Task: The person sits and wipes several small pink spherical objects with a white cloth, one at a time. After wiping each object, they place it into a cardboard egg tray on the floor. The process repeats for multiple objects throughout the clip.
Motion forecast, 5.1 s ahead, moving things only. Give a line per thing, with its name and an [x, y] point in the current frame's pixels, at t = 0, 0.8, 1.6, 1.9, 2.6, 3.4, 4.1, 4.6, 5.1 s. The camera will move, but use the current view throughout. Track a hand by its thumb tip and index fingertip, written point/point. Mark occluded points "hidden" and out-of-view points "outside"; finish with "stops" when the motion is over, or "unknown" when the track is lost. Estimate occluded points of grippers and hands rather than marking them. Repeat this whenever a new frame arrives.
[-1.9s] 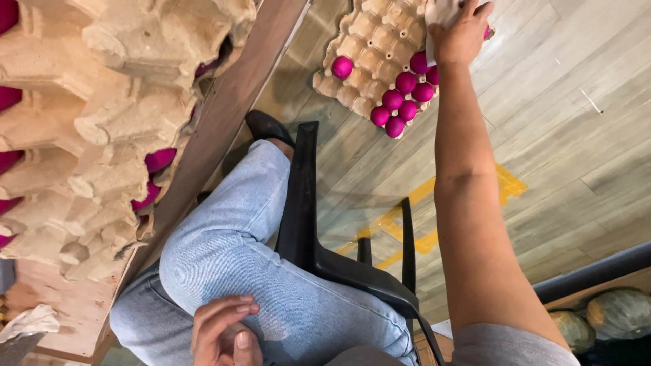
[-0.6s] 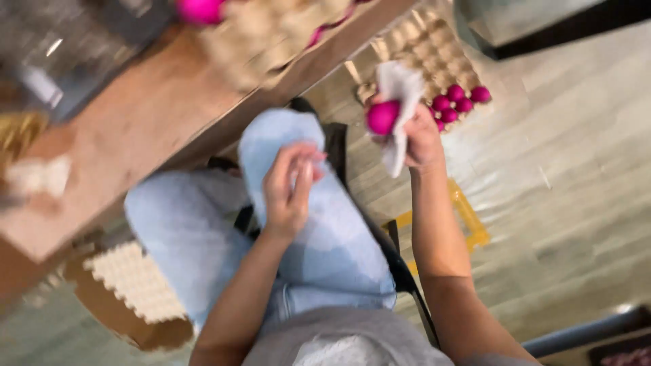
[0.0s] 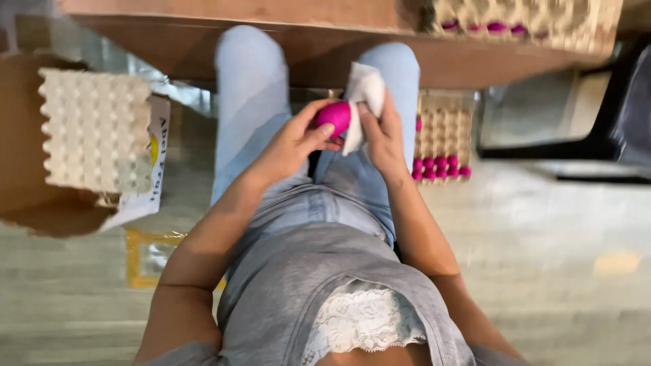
white cloth: [364, 97] [325, 141] [315, 168] [352, 151] [347, 135] [335, 142] [348, 132] [344, 139] [335, 145]
pink egg: [333, 118] [298, 163] [309, 175] [313, 180] [321, 172] [318, 170] [315, 167] [310, 177] [314, 175]
left hand: [333, 127]/[338, 101] [309, 178]/[297, 155] [303, 178]/[276, 143] [322, 191]/[292, 151] [330, 208]/[317, 152] [329, 187]/[315, 153] [327, 181]/[299, 152] [319, 188]/[298, 171] [328, 180]/[314, 143]
right hand: [360, 109]/[367, 84] [329, 145]/[298, 140] [294, 183]/[309, 141] [351, 143]/[320, 152] [351, 145]/[324, 138] [323, 160]/[321, 138] [348, 132]/[322, 134] [334, 142]/[321, 134] [303, 164]/[318, 129]

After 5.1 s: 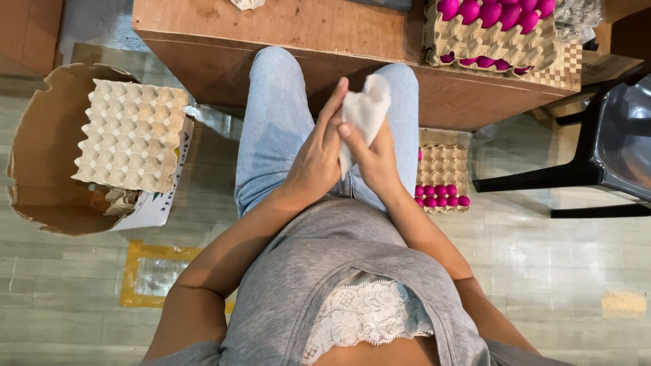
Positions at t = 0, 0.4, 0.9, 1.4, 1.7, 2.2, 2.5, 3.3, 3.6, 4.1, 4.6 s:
white cloth: [364, 114] [362, 120] [357, 123] [380, 112] [378, 126] [329, 106] [330, 113] [377, 109] [361, 111] [370, 110] [347, 89]
pink egg: [346, 137] [347, 139] [350, 141] [352, 144] [340, 121] hidden hidden [353, 134] [333, 125] [338, 112] [326, 123]
left hand: [360, 136]/[352, 97] [362, 163]/[355, 116] [363, 149]/[356, 114] [366, 166]/[365, 121] [331, 123]/[354, 107] [317, 117]/[329, 103] [322, 119]/[320, 93] [360, 151]/[364, 108] [339, 132]/[347, 94] [327, 122]/[341, 92] [312, 110]/[336, 102]
right hand: [337, 127]/[349, 102] [369, 113]/[342, 117] [345, 140]/[338, 128] [374, 113]/[355, 110] [357, 125]/[359, 102] [317, 114]/[316, 90] [298, 125]/[290, 94] [376, 102]/[355, 107] [349, 113]/[339, 105] [348, 114]/[345, 109] [340, 87]/[331, 61]

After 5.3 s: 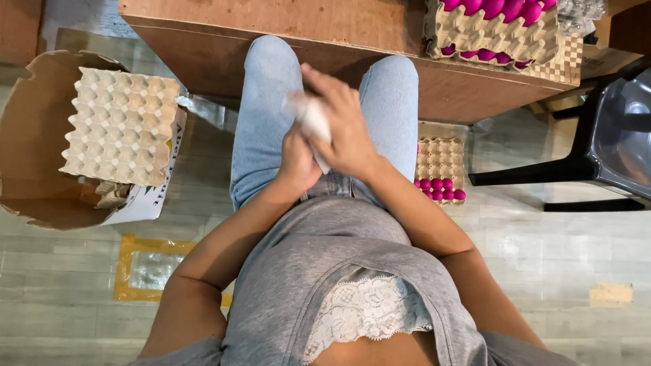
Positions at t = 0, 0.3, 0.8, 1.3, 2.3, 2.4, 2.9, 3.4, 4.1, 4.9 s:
white cloth: [313, 122] [336, 92] [356, 84] [363, 97] [356, 90] [360, 87] [368, 90] [499, 55] outside [489, 135]
pink egg: [321, 124] [319, 128] [334, 100] [347, 120] [327, 102] [327, 104] [353, 97] [484, 47] [525, 28] [571, 6]
left hand: [299, 105]/[320, 99] [305, 98]/[328, 101] [336, 108]/[339, 84] [351, 122]/[355, 82] [312, 85]/[341, 83] [312, 84]/[339, 88] [347, 74]/[358, 63] [401, 65]/[415, 69] [410, 63]/[420, 65] [457, 94]/[460, 91]
right hand: [304, 125]/[299, 99] [322, 78]/[314, 115] [347, 87]/[319, 70] [355, 91]/[338, 86] [345, 93]/[346, 95] [350, 91]/[342, 98] [360, 84]/[347, 82] [496, 41]/[494, 42] [545, 8]/outside [490, 131]/[485, 139]

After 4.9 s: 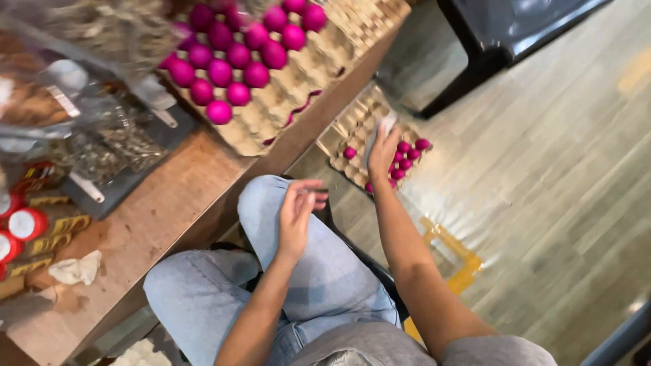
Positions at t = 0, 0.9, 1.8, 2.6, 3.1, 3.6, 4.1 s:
white cloth: [387, 124] [424, 144] [413, 138] [409, 135] [409, 137] [405, 134] [340, 150]
pink egg: [404, 147] [404, 147] [404, 147] [404, 147] [400, 142] [402, 130] [330, 168]
left hand: [312, 194]/[313, 181] [362, 174]/[361, 167] [375, 174]/[373, 172] [375, 174]/[373, 172] [376, 172]/[374, 171] [377, 176]/[374, 173] [317, 171]/[325, 159]
right hand: [383, 125]/[388, 127] [420, 151]/[426, 151] [395, 146]/[410, 139] [398, 144]/[405, 139] [396, 145]/[408, 137] [400, 128]/[403, 126] [322, 173]/[328, 150]

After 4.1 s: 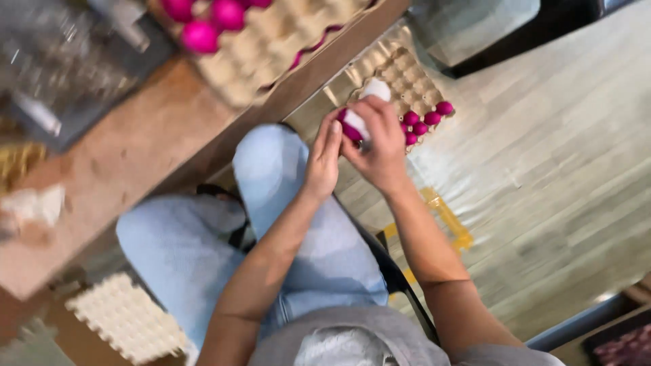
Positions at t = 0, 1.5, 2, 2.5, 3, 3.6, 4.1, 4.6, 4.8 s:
white cloth: [366, 105] [158, 333] [169, 335] [178, 303] [218, 260] [188, 294] [210, 262] [210, 268] [210, 273]
pink egg: [349, 125] hidden hidden hidden [198, 288] [194, 289] [190, 291] [189, 297] [188, 291]
left hand: [331, 125]/[343, 111] [183, 257]/[190, 252] [185, 246]/[192, 237] [164, 272]/[174, 254] [195, 315]/[159, 304] [204, 300]/[165, 296] [199, 302]/[140, 317] [206, 308]/[124, 339] [211, 289]/[128, 325]
right hand: [338, 131]/[351, 103] [152, 334]/[135, 318] [160, 328]/[131, 320] [158, 312]/[161, 270] [199, 248]/[203, 258] [173, 299]/[175, 274] [195, 263]/[191, 256] [187, 256]/[194, 260] [188, 265]/[192, 263]

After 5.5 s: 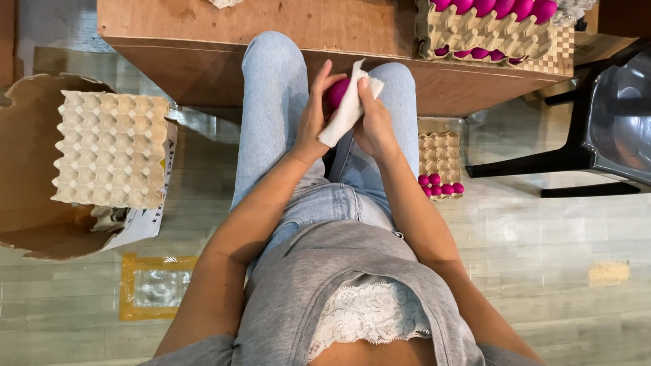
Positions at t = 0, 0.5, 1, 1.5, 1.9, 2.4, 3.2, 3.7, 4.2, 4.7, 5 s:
white cloth: [349, 106] [334, 124] [347, 112] [360, 107] [345, 119] [358, 112] [350, 112] [352, 123] [344, 120] [351, 124] [349, 116]
pink egg: [339, 94] [339, 88] [343, 95] [346, 102] [345, 102] [344, 102] [338, 106] [339, 109] stops
left hand: [353, 107]/[328, 65] [324, 90]/[336, 76] [349, 112]/[343, 87] [350, 117]/[348, 89] [351, 116]/[343, 98] [354, 114]/[349, 87] [352, 114]/[346, 88] [348, 120]/[355, 85] [347, 125]/[349, 97] [339, 126]/[344, 82] [359, 120]/[353, 83]
right hand: [363, 79]/[345, 88] [330, 103]/[325, 81] [341, 89]/[344, 86] [364, 90]/[349, 100] [340, 90]/[343, 97] [369, 86]/[355, 98] [360, 88]/[348, 101] [362, 96]/[347, 107] [352, 93]/[351, 96] [350, 104]/[341, 112] [352, 93]/[344, 109]

